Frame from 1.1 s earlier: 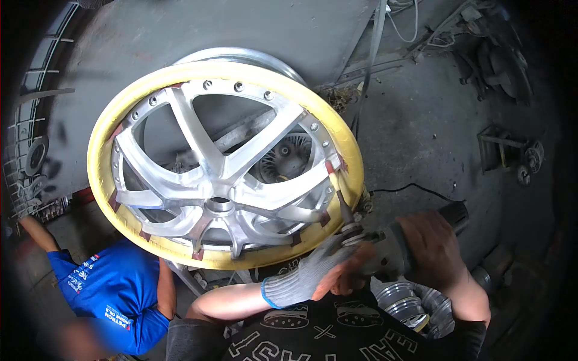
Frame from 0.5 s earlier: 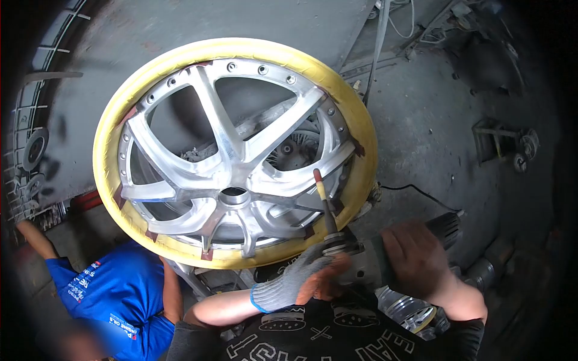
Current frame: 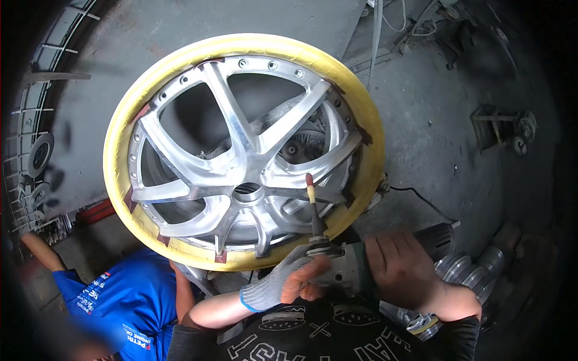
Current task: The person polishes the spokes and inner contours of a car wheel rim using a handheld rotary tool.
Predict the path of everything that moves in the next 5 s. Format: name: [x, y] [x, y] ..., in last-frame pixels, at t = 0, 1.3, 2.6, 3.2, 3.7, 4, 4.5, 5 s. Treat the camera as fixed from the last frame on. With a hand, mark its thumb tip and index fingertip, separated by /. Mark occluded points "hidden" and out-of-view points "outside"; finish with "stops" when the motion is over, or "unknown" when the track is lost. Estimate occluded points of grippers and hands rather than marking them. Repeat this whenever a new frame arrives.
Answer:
angle grinder with polishing bit: [354, 267] [304, 272] [421, 207] [399, 237] [366, 261] [344, 270] [308, 275] [345, 270]
left hand: [317, 253]/[323, 262] [263, 256]/[287, 258] [361, 200]/[381, 221] [332, 226]/[339, 262] [319, 250]/[316, 274] [307, 258]/[317, 260] [278, 267]/[290, 253] [302, 270]/[316, 264]
right hand: [375, 264]/[372, 240] [327, 271]/[327, 248] [437, 204]/[432, 180] [418, 233]/[412, 212] [383, 259]/[379, 240] [362, 270]/[358, 250] [328, 275]/[325, 254] [358, 271]/[355, 248]

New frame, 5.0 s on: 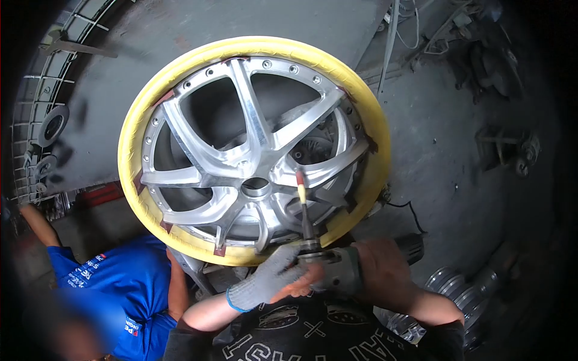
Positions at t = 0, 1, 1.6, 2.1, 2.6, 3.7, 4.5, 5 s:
angle grinder with polishing bit: [343, 269] [417, 193] [410, 185] [414, 193] [433, 214] [413, 222] [371, 255] [339, 268]
left hand: [301, 265]/[316, 262] [391, 217]/[392, 211] [387, 213]/[389, 209] [391, 221]/[388, 216] [414, 229]/[398, 228] [389, 223]/[397, 232] [329, 253]/[345, 253] [303, 260]/[314, 265]
right hand: [356, 271]/[355, 247] [419, 232]/[397, 192] [415, 204]/[392, 182] [425, 225]/[395, 186] [432, 235]/[426, 191] [422, 233]/[420, 194] [382, 262]/[385, 232] [345, 279]/[358, 249]

